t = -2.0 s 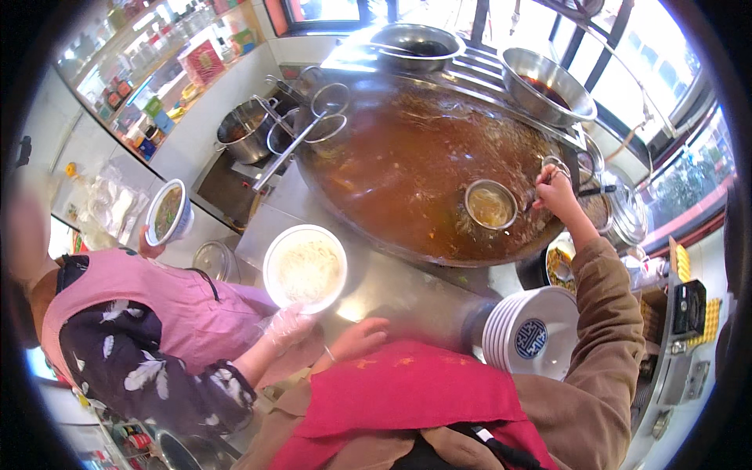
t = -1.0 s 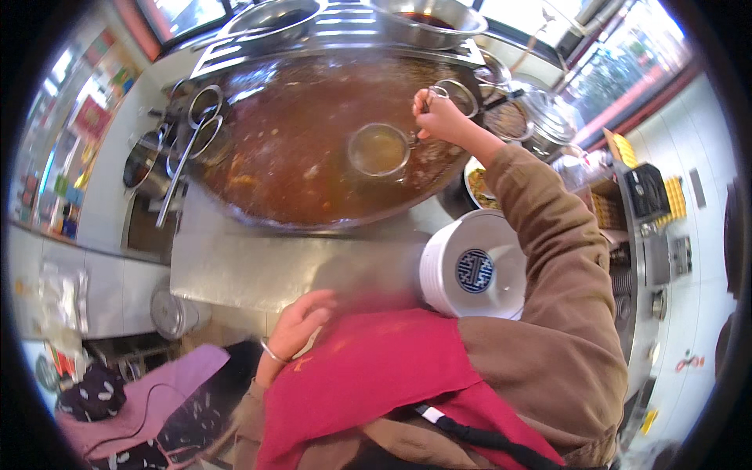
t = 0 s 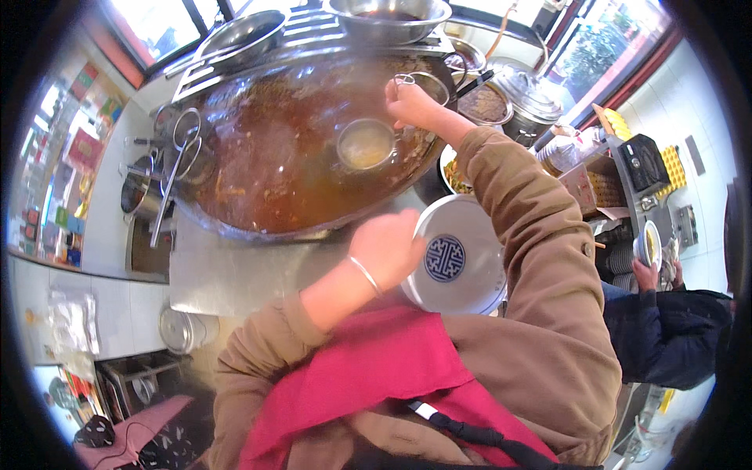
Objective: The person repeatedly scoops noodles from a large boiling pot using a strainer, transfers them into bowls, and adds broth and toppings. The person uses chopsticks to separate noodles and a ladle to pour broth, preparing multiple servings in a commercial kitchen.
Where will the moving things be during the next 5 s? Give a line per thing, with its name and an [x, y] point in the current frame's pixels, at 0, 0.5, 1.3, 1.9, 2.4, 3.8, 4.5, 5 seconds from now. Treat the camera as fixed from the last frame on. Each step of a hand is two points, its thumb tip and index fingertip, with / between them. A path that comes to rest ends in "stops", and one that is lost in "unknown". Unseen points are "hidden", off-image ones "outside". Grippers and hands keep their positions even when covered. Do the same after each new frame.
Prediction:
metal noodle strainer with hooked handle: [365, 145] [408, 155] [356, 149] [360, 153] [353, 157] [324, 160] [312, 137] [267, 122]
white bowl with blue emblem: [452, 255] [333, 214] [260, 293] [270, 291] [271, 291] [262, 299] [284, 254] [276, 168]
portion of cooked noodles: [367, 149] [363, 150] [357, 151] [358, 156] [352, 161] [322, 166] [306, 140] [266, 145]
left hand: [420, 238]/[407, 229] [254, 240]/[248, 213] [243, 327]/[236, 316] [257, 323]/[253, 317] [262, 324]/[256, 312] [261, 342]/[263, 319] [252, 280]/[275, 258] [229, 173]/[272, 148]
right hand: [388, 106]/[386, 104] [382, 126]/[379, 123] [388, 118]/[385, 116] [382, 127]/[380, 124] [376, 132]/[374, 129] [368, 107]/[372, 98] [347, 104]/[348, 107] [416, 228]/[430, 227]

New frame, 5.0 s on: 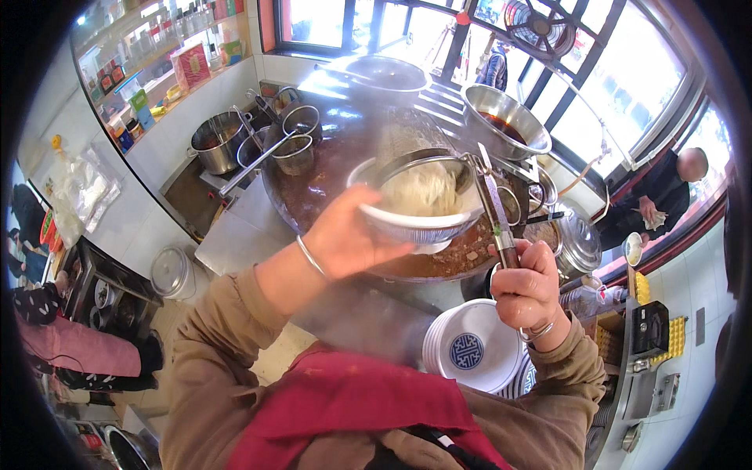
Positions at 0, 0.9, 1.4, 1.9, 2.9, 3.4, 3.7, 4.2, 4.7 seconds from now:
metal noodle strainer with hooked handle: [429, 176] [465, 108] [461, 115] [476, 105] [485, 242] [470, 240] stops
white bowl with blue emblem: [414, 211] [401, 216] [407, 247] [410, 253] [255, 262] [245, 248] stops
portion of cooked noodles: [419, 192] [395, 225] [402, 254] [405, 259] [255, 266] [248, 251] stops
left hand: [381, 192]/[411, 194] [354, 224]/[382, 207] [365, 251]/[393, 238] [367, 259]/[397, 243] [234, 292]/[245, 271] [235, 272]/[244, 264] [236, 289]/[261, 290] [365, 390]/[373, 387] [471, 445]/[470, 442]
right hand: [493, 303]/[506, 304] [556, 261]/[572, 292] [592, 235]/[606, 224] [614, 245]/[633, 258] [547, 264]/[557, 259] [521, 254]/[525, 248] [515, 271]/[514, 270] [563, 380]/[573, 354] [570, 459]/[570, 452]

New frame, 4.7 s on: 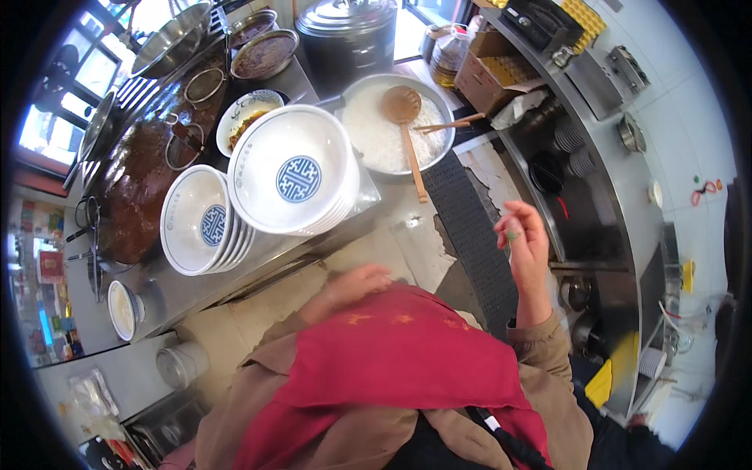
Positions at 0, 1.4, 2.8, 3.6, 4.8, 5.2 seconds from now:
woven bamboo skimmer ladle: [401, 106] [401, 37] [365, 46] [405, 58] [402, 51] [409, 49]
pair of long wooden chopsticks: [450, 123] [460, 40] [413, 174] [421, 183] [422, 174] [430, 173]
handful of white rice noodles: hidden hidden [397, 83] [395, 13] [394, 30] [395, 51]
left hand: [384, 282]/[388, 277] [414, 121]/[421, 121] [418, 178]/[422, 165] [421, 172]/[426, 168] [429, 178]/[430, 175] [432, 173]/[434, 170]
right hand: [513, 221]/[503, 210] [471, 27]/[464, 29] [401, 88]/[393, 88] outside [389, 32]/[386, 29] [393, 53]/[389, 51]

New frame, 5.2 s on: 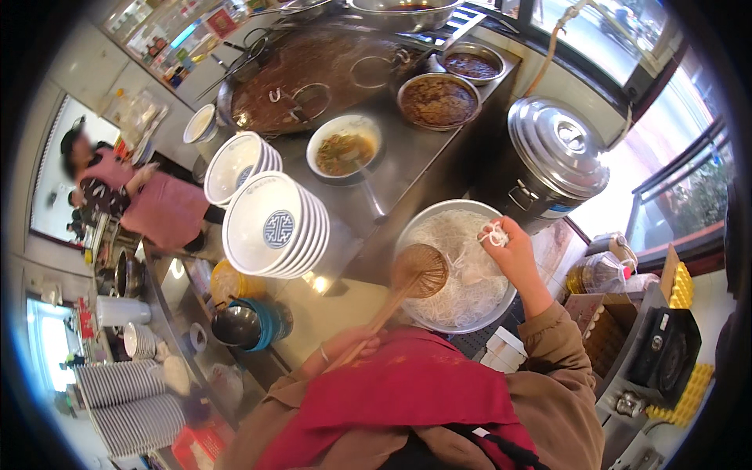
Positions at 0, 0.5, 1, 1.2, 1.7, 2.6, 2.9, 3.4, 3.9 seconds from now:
woven bamboo skimmer ladle: [419, 270] [426, 273] [451, 270] [453, 263] [459, 265] [478, 278] [467, 276] [476, 270] [458, 269]
pair of long wooden chopsticks: [367, 331] [372, 336] [385, 331] [382, 336] [375, 333] [382, 339] [380, 336] [386, 336] [386, 330]
handful of white rice noodles: [492, 237] [526, 224] [485, 249] [473, 256] [459, 263] [482, 272] [467, 282] [478, 269] [458, 267]
left hand: [373, 332]/[385, 333] [384, 328]/[394, 331] [408, 314]/[417, 319] [403, 319]/[416, 323] [397, 326]/[411, 327] [408, 331]/[417, 337] [404, 328]/[418, 331] [406, 329]/[422, 331] [407, 320]/[420, 324]
right hand: [486, 238]/[490, 231] [544, 195]/[545, 172] unknown

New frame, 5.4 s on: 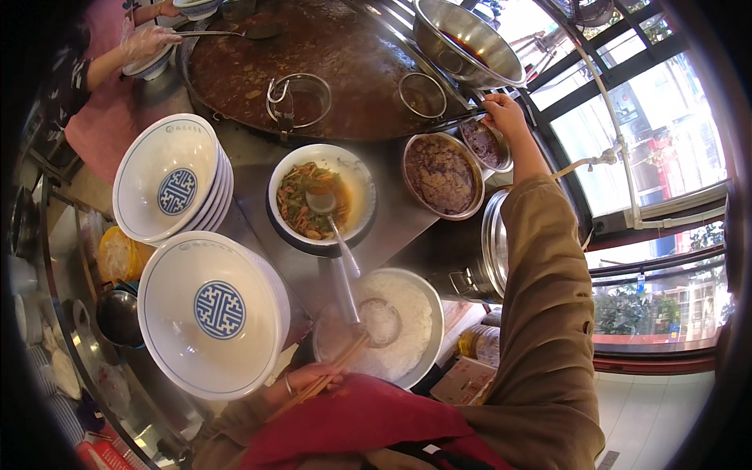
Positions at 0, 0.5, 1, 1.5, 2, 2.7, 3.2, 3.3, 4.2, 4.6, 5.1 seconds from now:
metal strainer with black handle: [423, 96] [427, 80] [383, 104] hidden hidden hidden hidden [447, 114] stops
woven bamboo skimmer ladle: [377, 322] [378, 323] [378, 320] [385, 313] [410, 346] [415, 353] [403, 344] [402, 345] [391, 353] [391, 357] [392, 360]
pair of long wooden chopsticks: [323, 380] [323, 376] [322, 379] [306, 388] [322, 412] [331, 429] [320, 426] [320, 425] [320, 422] [321, 422] [316, 429]
handful of white rice noodles: [377, 321] [378, 322] [378, 319] [386, 310] [405, 340] [416, 351] [403, 342] [402, 344] [391, 352] [392, 355] [394, 359]
left hand: [335, 370]/[348, 374] [335, 371]/[347, 375] [337, 370]/[347, 375] [323, 376]/[339, 375] [335, 413]/[342, 406] [341, 423]/[358, 417] [333, 426]/[346, 415] [333, 425]/[351, 413] [331, 418]/[347, 414] stops
right hand: [483, 101]/[483, 100] [480, 67]/[483, 69] [441, 112]/[443, 113] [479, 200]/[476, 193] [428, 294]/[409, 293] [433, 327]/[429, 323] [381, 352]/[381, 352] [395, 351]/[395, 351] [457, 369]/[451, 365] [504, 398]/[499, 392] [568, 414]/[566, 407]

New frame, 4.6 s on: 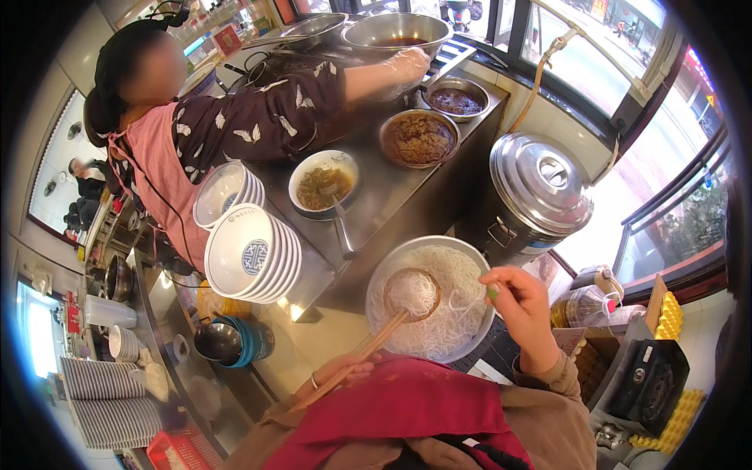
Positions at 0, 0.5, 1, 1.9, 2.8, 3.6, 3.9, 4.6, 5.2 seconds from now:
woven bamboo skimmer ladle: [411, 295] [414, 298] [420, 302] [442, 298] [444, 304] [444, 284] [433, 277] [413, 274] [299, 83]
pair of long wooden chopsticks: [350, 363] [346, 372] [363, 367] [358, 368] [382, 356] [407, 356] [544, 299] [510, 285] [525, 263]
handful of white rice noodles: [411, 293] [415, 297] [421, 301] [442, 297] [444, 304] [444, 283] [433, 275] [413, 272] [299, 83]
left hand: [360, 358]/[380, 360] [364, 357]/[382, 359] [383, 349]/[397, 351] [380, 355]/[398, 358] [401, 346]/[415, 352] [415, 334]/[426, 334] [389, 329]/[405, 327] [354, 349]/[374, 340] [247, 161]/[281, 150]
right hand: [493, 286]/[484, 281] [533, 254]/[520, 243] [661, 163]/[631, 131] [467, 275]/[453, 277] [466, 285]/[470, 273] [430, 322]/[427, 317] [537, 289]/[525, 287] [537, 289]/[527, 277] [548, 270]/[538, 258]

